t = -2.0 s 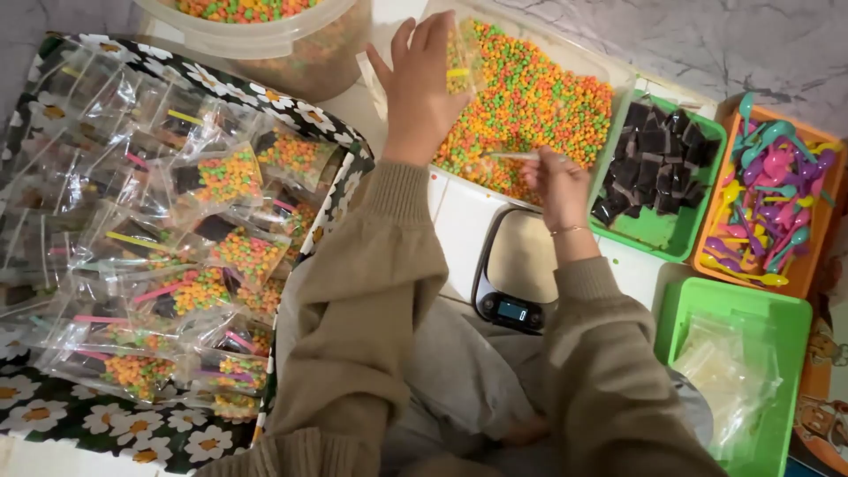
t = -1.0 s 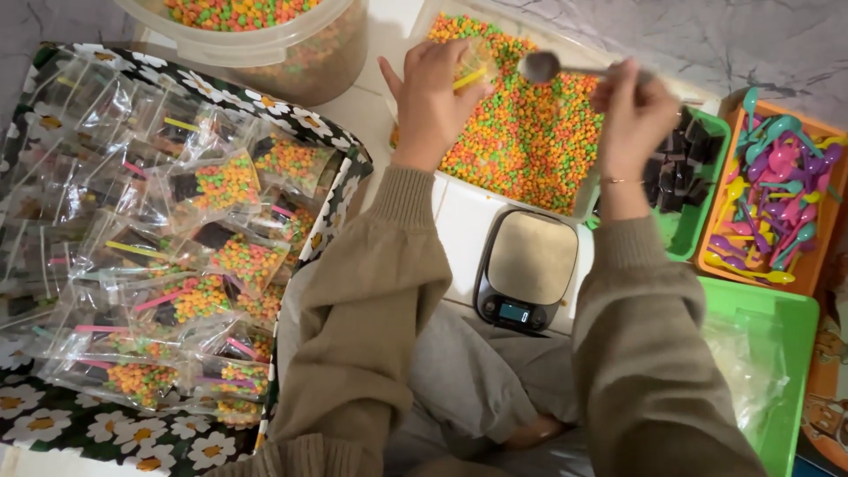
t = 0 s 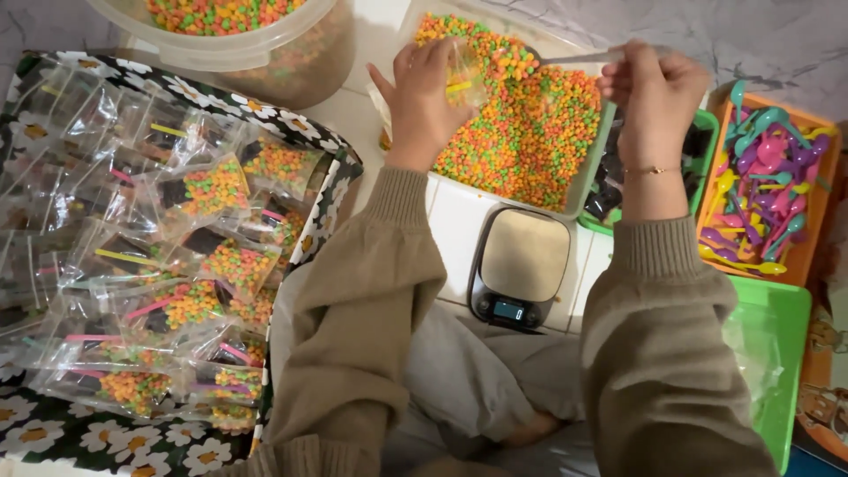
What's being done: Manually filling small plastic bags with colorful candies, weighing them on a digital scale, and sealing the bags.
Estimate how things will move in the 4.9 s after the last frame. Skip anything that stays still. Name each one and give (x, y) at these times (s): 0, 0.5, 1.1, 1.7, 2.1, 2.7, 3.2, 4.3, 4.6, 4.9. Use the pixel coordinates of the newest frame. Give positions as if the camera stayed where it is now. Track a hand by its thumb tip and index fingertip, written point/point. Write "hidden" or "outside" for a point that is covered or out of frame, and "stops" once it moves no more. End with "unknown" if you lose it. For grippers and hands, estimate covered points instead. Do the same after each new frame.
metal spoon: (576, 60) (593, 48) (486, 142) (586, 48) (560, 33) (520, 133) (524, 130) (557, 158) (522, 176) (522, 176)
small clear zip bag with candies: (464, 80) (467, 68) (449, 69) (460, 60) (471, 67) (456, 81) (449, 52) (470, 78) (505, 68) (561, 106)
left hand: (468, 112)/(455, 43) (486, 82)/(467, 49) (461, 34)/(451, 9) (493, 83)/(445, 20) (499, 96)/(456, 29) (478, 46)/(468, 31) (476, 63)/(433, 18) (489, 62)/(481, 43) (528, 90)/(499, 31) (572, 139)/(571, 58)
right hand: (636, 45)/(619, 55) (645, 47)/(625, 54) (510, 135)/(496, 144) (663, 42)/(648, 57) (605, 18)/(588, 33) (547, 125)/(535, 139) (576, 124)/(564, 135) (597, 162)/(583, 165) (578, 151)/(623, 121) (570, 129)/(575, 119)

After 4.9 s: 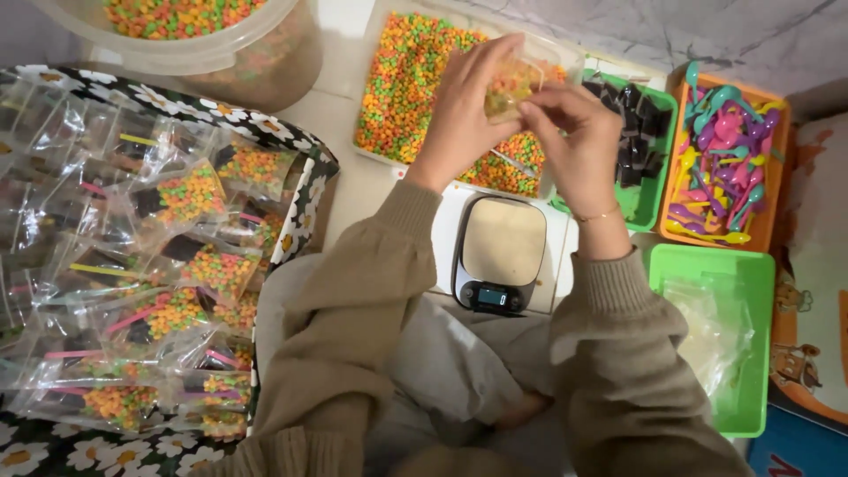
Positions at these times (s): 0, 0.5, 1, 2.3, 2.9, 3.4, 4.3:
small clear zip bag with candies: (514, 87) (540, 181) (494, 267) (491, 270) (605, 236) (576, 165) (573, 199)
small dark sauce sachet: hidden hidden hidden hidden hidden (638, 132) (620, 189)
left hand: (531, 119)/(519, 38) (507, 158)/(501, 124) (381, 222)/(356, 195) (422, 244)/(400, 205) (601, 267)/(615, 201) (597, 193)/(585, 115) (584, 219)/(595, 151)
right hand: (524, 109)/(528, 100) (595, 200)/(597, 196) (534, 276)/(547, 272) (528, 275)/(537, 267) (636, 251)/(675, 226) (620, 131)/(637, 127) (628, 193)/(637, 186)

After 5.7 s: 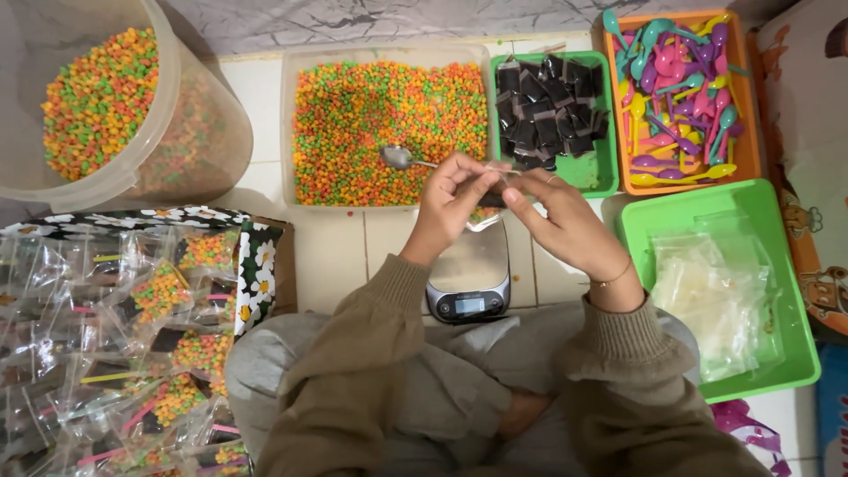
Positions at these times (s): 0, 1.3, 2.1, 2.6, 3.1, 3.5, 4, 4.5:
left hand: (497, 176)/(492, 170) (504, 181)/(505, 172) (489, 172)/(500, 160) (492, 175)/(504, 164) (496, 177)/(511, 167) (489, 171)/(504, 161) (480, 166)/(496, 156) (488, 172)/(502, 163)
right hand: (510, 193)/(501, 191) (523, 191)/(530, 179) (508, 190)/(514, 164) (506, 196)/(511, 176) (503, 205)/(501, 206) (506, 196)/(511, 183) (507, 196)/(514, 170) (502, 210)/(503, 194)

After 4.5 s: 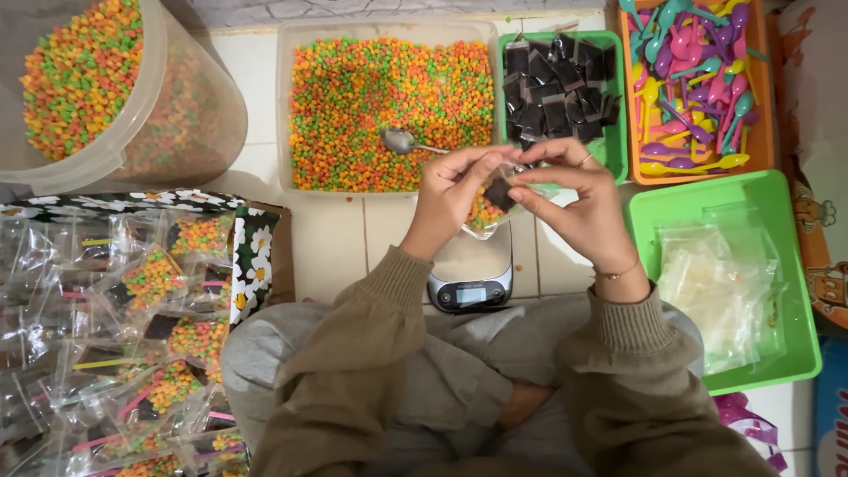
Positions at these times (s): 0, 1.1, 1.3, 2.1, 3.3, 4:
small clear zip bag with candies: (493, 199) (508, 182) (507, 182) (509, 192) (508, 199) (97, 431)
small dark sauce sachet: (500, 195) (513, 180) (514, 179) (514, 183) (511, 194) (78, 444)
left hand: (496, 156)/(512, 145) (507, 163)/(511, 149) (506, 167)/(510, 156) (509, 168)/(512, 162) (501, 179)/(504, 171) (48, 460)/(45, 457)
right hand: (509, 195)/(512, 179) (526, 165)/(561, 153) (522, 167)/(555, 153) (528, 169)/(538, 162) (529, 174)/(532, 169) (546, 178)/(550, 156)

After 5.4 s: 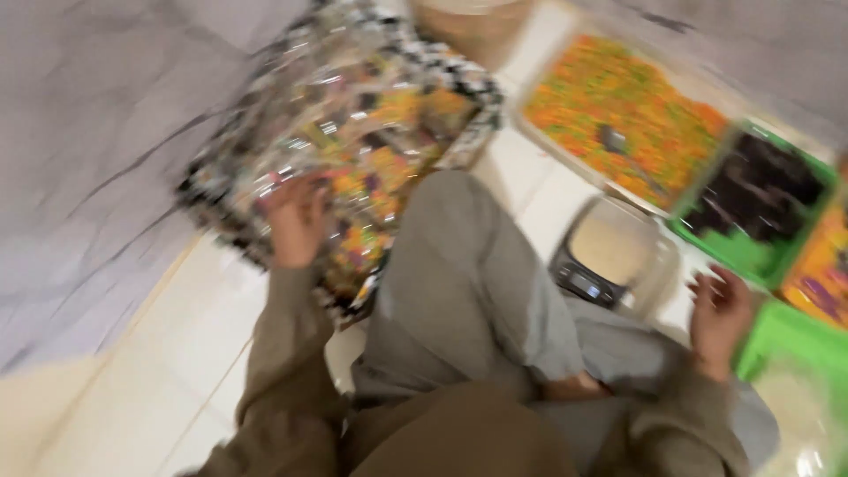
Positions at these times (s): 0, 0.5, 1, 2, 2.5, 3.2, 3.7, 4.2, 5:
left hand: (321, 196)/(322, 183) (592, 223)/(608, 202) (595, 260)/(608, 239) (614, 264)/(633, 242) (845, 414)/outside (844, 299)/outside (843, 293)/(838, 257) (820, 287)/(821, 277) (847, 315)/(834, 314)
right hand: (703, 281)/(713, 267) outside outside outside outside outside outside outside outside

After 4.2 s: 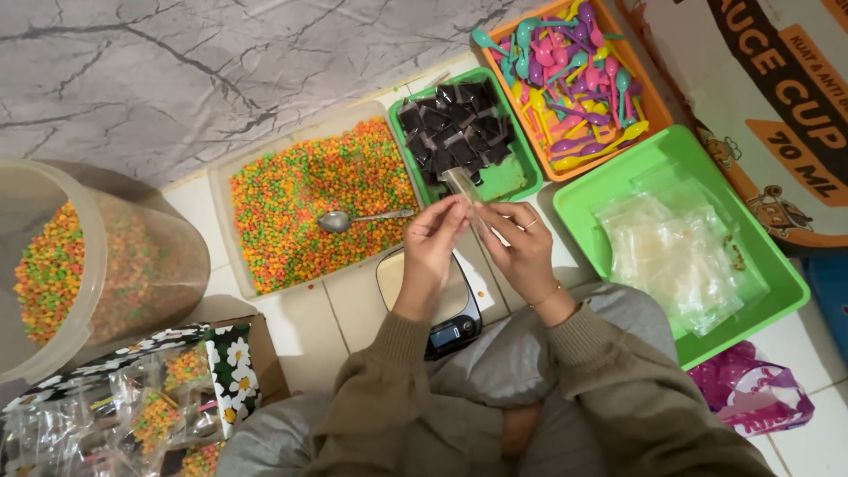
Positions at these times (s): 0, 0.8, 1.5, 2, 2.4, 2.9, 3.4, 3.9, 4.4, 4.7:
metal spoon: (364, 217) (364, 217) (364, 217) (364, 217) (364, 217) (364, 217) (364, 217) (364, 217) (364, 217) (346, 217)
small clear zip bag: (461, 191) (447, 193) (461, 194) (484, 216) (496, 217) (493, 215) (474, 214) (476, 216) (379, 190) (266, 222)
small yellow plastic spoon: hidden hidden hidden hidden hidden hidden (522, 174) (478, 207) (378, 204) (265, 227)
left hand: (459, 209)/(458, 198) (478, 218)/(477, 223) (483, 234)/(474, 229) (501, 246)/(486, 185) (517, 236)/(492, 174) (509, 238)/(486, 174) (496, 235)/(462, 170) (503, 232)/(468, 170) (416, 194)/(359, 152) (303, 228)/(248, 189)
right hand: (478, 219)/(475, 206) (482, 220)/(479, 219) (504, 215)/(504, 211) (498, 212)/(500, 195) (589, 133)/(587, 123) (582, 115)/(579, 107) (557, 151)/(569, 150) (485, 216)/(482, 205) (471, 178)/(467, 169) (393, 216)/(391, 210)

